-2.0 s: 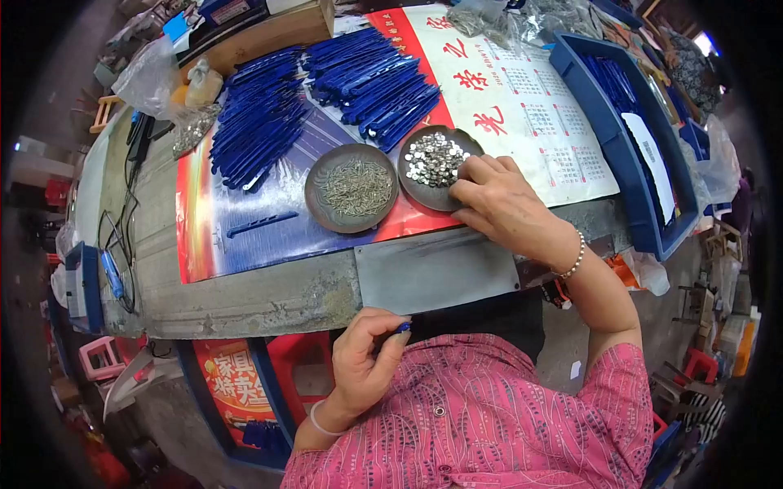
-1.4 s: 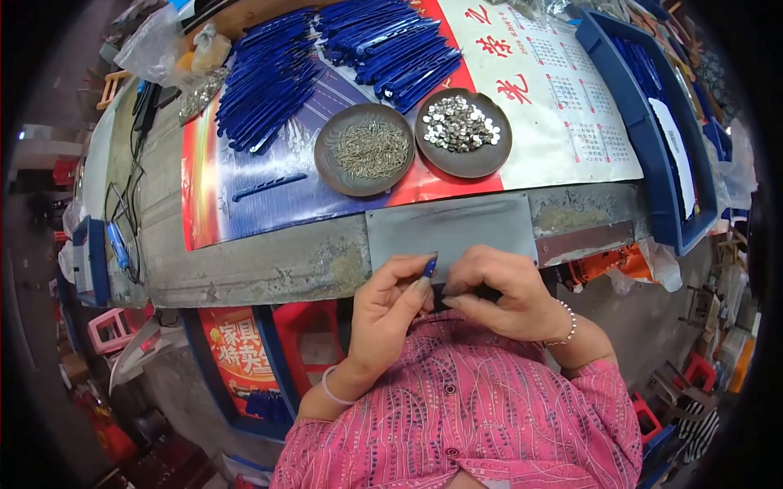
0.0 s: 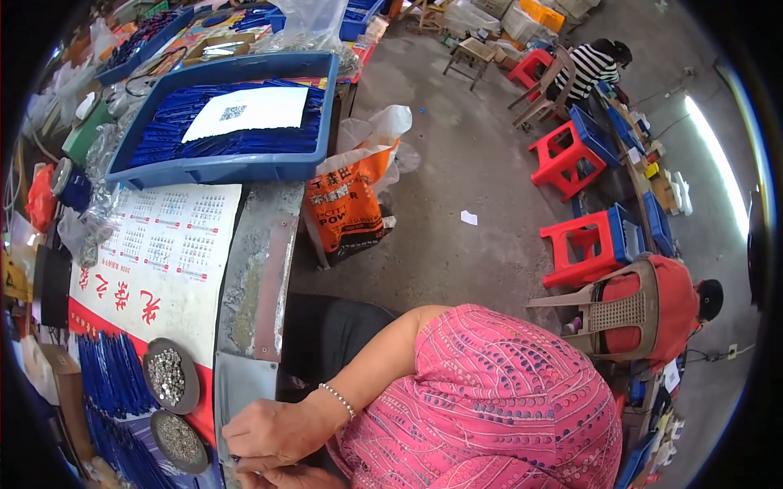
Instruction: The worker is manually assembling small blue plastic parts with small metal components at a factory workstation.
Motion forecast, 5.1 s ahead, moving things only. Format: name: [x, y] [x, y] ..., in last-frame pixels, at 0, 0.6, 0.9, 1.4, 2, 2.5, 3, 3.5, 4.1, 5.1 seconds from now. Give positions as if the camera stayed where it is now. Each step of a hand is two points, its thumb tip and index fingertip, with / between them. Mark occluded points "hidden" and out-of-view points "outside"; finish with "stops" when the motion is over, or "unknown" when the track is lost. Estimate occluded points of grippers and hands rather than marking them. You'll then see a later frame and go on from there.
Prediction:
blue plastic eyeglass arm: hidden [266, 446] [271, 458] [271, 454] [270, 449] [261, 462] [276, 470] [258, 439] [215, 451] [236, 427]
left hand: [254, 471]/[243, 456] [284, 454]/[266, 452] [284, 463]/[269, 464] [283, 465]/[272, 472] [289, 456]/[271, 460] [283, 466]/[267, 472] [292, 475]/[274, 480] [264, 449]/[251, 435] [235, 410]/[230, 396] [248, 437]/[231, 424]
right hand: [245, 468]/[254, 447] [250, 439]/[256, 420] [247, 437]/[212, 394] [256, 462]/[275, 452] [271, 450]/[287, 428] [237, 455]/[267, 435] [267, 471]/[282, 449] [334, 447]/[330, 426] [335, 439]/[330, 421] [289, 440]/[282, 430]

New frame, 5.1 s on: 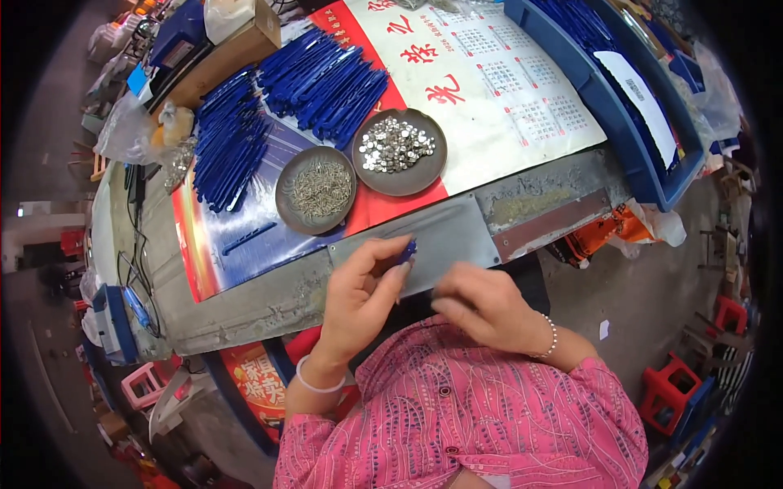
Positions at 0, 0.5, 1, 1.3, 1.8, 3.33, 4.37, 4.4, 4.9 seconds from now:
blue plastic eyeglass arm: [407, 252] [399, 268] [395, 270] [406, 273] [407, 278] [417, 286] [419, 289] [417, 289] [411, 293]
left hand: [404, 269]/[408, 245] [405, 295]/[394, 268] [398, 293]/[384, 274] [407, 297]/[395, 283] [404, 305]/[394, 280] [415, 309]/[405, 291] [413, 309]/[401, 289] [413, 311]/[402, 291] [408, 313]/[399, 297]
right hand: [436, 315]/[441, 302] [405, 276]/[414, 266] [395, 279]/[415, 272] [399, 282]/[419, 274] [407, 286]/[422, 272] [419, 286]/[423, 280] [401, 291]/[417, 286] [402, 290]/[418, 287] [408, 298]/[411, 292]

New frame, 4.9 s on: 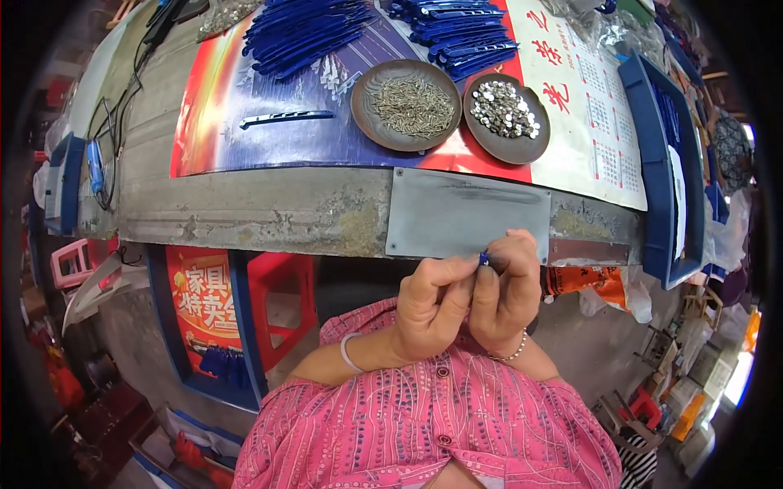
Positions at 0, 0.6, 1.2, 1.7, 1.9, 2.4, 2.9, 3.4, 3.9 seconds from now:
blue plastic eyeglass arm: [483, 259] [477, 256] [479, 252] [252, 277] hidden hidden hidden hidden hidden
blue plastic eyeglass arm: [286, 117] [286, 117] [286, 117] [286, 117] [286, 117] [286, 117] [290, 114] [269, 164] [314, 198]
left hand: [465, 279]/[469, 259] [468, 276]/[467, 247] [460, 273]/[464, 244] [252, 299]/[247, 275] [211, 335]/[208, 328] [203, 347]/[200, 342] [307, 120]/[305, 103] [257, 132]/[272, 122] [294, 169]/[301, 155]
right hand: [476, 263]/[488, 259] [490, 244]/[482, 250] [487, 247]/[481, 240] [441, 229]/[411, 219] [363, 272]/[364, 264] [373, 329]/[371, 308] [424, 329]/[426, 307] [471, 244]/[477, 228] [431, 111]/[430, 101]

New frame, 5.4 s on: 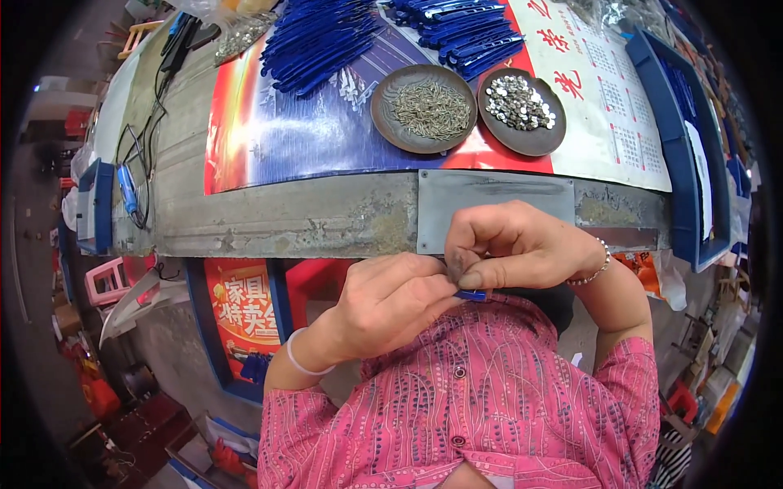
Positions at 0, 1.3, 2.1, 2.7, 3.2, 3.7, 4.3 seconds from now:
blue plastic eyeglass arm: [465, 295] [443, 242] [380, 245] [389, 242] [463, 259] [477, 271] [475, 264]
left hand: [453, 299]/[447, 284] [428, 253]/[435, 233] [377, 255]/[378, 238] [384, 252]/[386, 235] [452, 264]/[457, 249] [464, 275]/[472, 261] [465, 274]/[474, 253]
right hand: [468, 287]/[465, 274] [465, 260]/[470, 233] [399, 36]/[395, 32] [431, 102]/[433, 88] [503, 263]/[503, 244] [515, 271]/[507, 252] [527, 189]/[529, 166]

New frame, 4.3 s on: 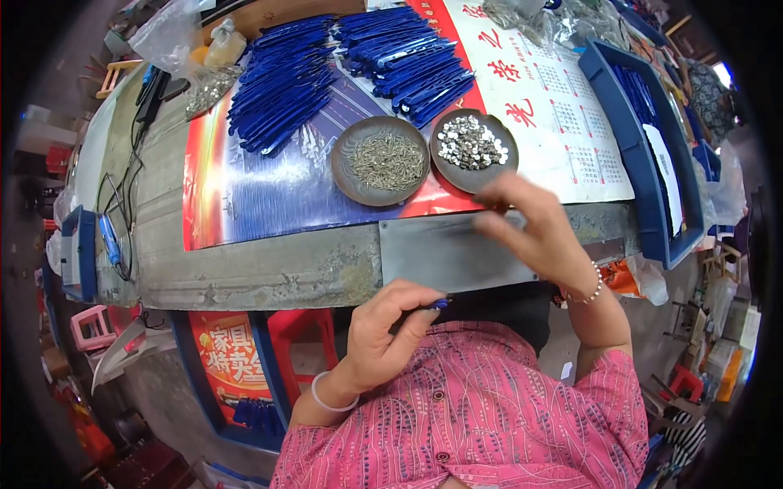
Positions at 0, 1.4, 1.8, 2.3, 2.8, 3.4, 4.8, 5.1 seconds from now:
blue plastic eyeglass arm: [438, 304] [441, 273] [449, 287] [447, 286] [453, 287] [453, 290] [469, 296] [457, 291]
left hand: [431, 313]/[436, 295] [436, 292]/[440, 263] [442, 309]/[450, 279] [443, 309]/[443, 277] [446, 311]/[448, 280] [447, 308]/[446, 284] [461, 315]/[465, 288] [448, 315]/[439, 295]
right hand: [483, 228]/[484, 206] [455, 291]/[458, 281] [450, 302]/[461, 285] [443, 301]/[461, 290] [449, 303]/[468, 292] [452, 296]/[461, 281] [500, 236]/[525, 207] [458, 275]/[523, 202]

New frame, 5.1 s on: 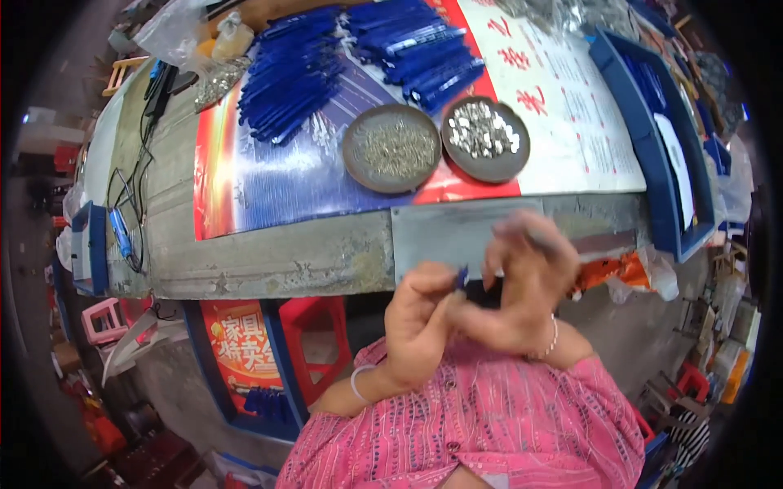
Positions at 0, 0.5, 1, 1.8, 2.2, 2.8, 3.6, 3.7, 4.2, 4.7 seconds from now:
blue plastic eyeglass arm: [461, 278] [449, 280] [459, 282] [497, 222] hidden hidden [479, 283] [479, 287] [481, 299] [484, 304]
left hand: [453, 301]/[444, 281] [447, 305]/[432, 288] [456, 301]/[443, 285] [490, 227]/[503, 215] [467, 221]/[485, 215] [477, 222]/[494, 212] [482, 247]/[502, 242] [483, 249]/[504, 249] [486, 264]/[504, 264] [491, 264]/[507, 268]
right hand: [462, 261]/[524, 187] [440, 281]/[465, 286] [465, 281]/[483, 283] [555, 269]/[552, 260] [550, 269]/[548, 260] [542, 261]/[549, 257] [522, 239]/[516, 231] [521, 235]/[514, 231] [516, 238]/[519, 246] [514, 249]/[520, 258]

